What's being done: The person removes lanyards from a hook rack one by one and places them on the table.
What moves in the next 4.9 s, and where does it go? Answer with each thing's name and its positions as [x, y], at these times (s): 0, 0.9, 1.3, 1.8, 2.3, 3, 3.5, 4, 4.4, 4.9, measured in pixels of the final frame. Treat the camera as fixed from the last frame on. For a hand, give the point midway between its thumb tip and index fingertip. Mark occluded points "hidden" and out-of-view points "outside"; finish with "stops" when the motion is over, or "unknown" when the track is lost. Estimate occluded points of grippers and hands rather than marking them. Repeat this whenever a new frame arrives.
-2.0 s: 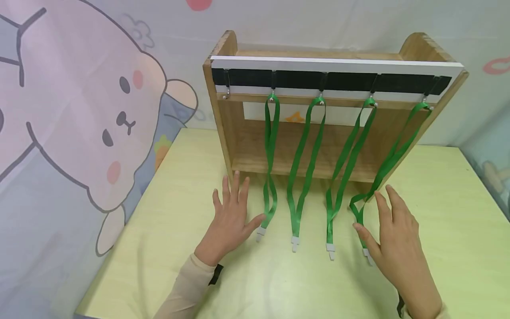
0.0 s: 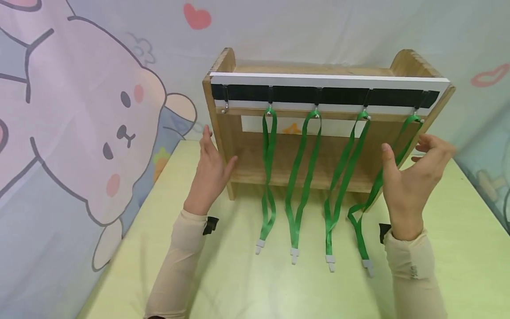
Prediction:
green lanyard with white clip: [378, 184] [377, 184] [384, 186] [392, 185] [391, 200] [389, 214] [382, 232] [371, 241] [366, 243] [362, 248]
right hand: [389, 139] [391, 143] [400, 141] [398, 153] [394, 170] [386, 187] [375, 204] [363, 212] [358, 216] [349, 225]

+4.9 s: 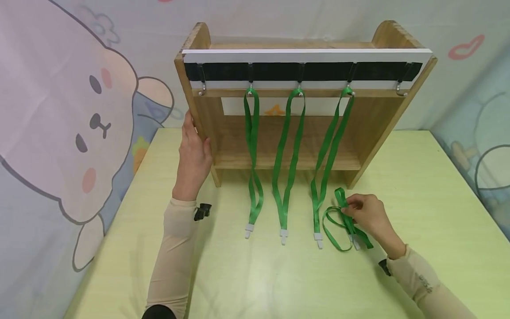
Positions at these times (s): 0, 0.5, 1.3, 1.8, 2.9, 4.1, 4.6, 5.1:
green lanyard with white clip: [347, 226] [342, 225] [330, 226] stops
right hand: [335, 205] [332, 208] [341, 188] [350, 159] [341, 126] [333, 118] [334, 121] [332, 136]

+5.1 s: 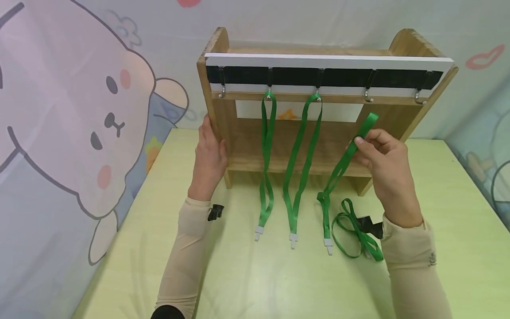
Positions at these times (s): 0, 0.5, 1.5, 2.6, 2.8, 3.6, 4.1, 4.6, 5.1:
green lanyard with white clip: [336, 177] [337, 186] [328, 201] [320, 210] [320, 212] [318, 217] [319, 215] [315, 216] [315, 216]
right hand: [348, 141] [345, 155] [325, 183] [317, 195] [316, 197] [315, 203] [316, 196] [314, 173] [313, 146]

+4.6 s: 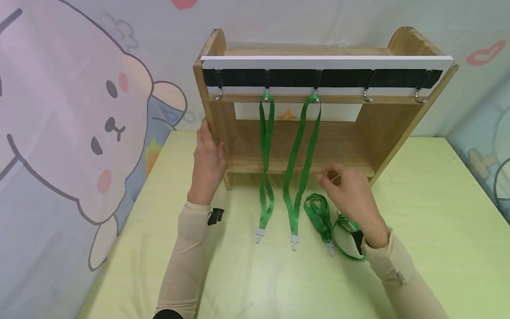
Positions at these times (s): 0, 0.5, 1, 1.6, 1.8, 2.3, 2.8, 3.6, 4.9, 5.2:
green lanyard with white clip: [300, 170] [300, 170] [300, 170] [296, 171] [296, 171] [297, 178] [298, 187] [290, 204] [289, 217] [287, 215]
right hand: [314, 174] [312, 147] [304, 135] [297, 135] [300, 134] [299, 145] [298, 162] [286, 192] [291, 206] [290, 208]

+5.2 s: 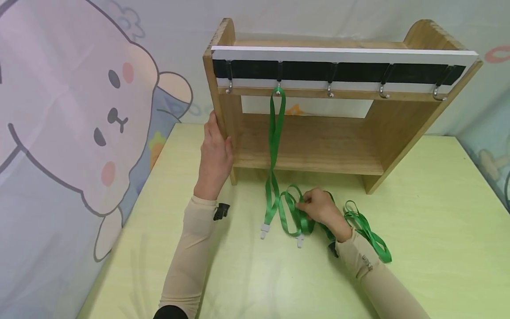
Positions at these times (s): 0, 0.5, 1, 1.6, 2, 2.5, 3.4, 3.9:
green lanyard with white clip: [296, 214] [287, 222] stops
green lanyard with white clip: [273, 164] [273, 164] [273, 164] [273, 164] [273, 164] [271, 167] [275, 170] [271, 178]
right hand: [295, 205] [301, 194] [295, 175] [287, 146] [274, 133] [270, 124] [276, 133] [276, 145]

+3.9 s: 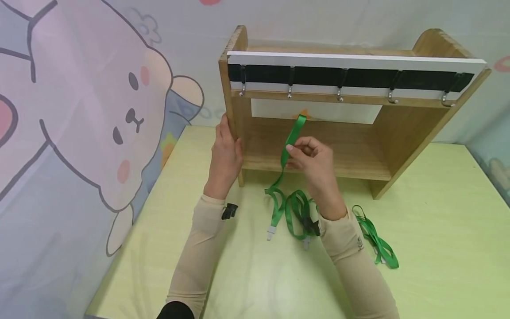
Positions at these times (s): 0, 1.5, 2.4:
green lanyard with white clip: [280, 179] [270, 206] [269, 208]
right hand: [285, 148] [271, 192] [271, 195]

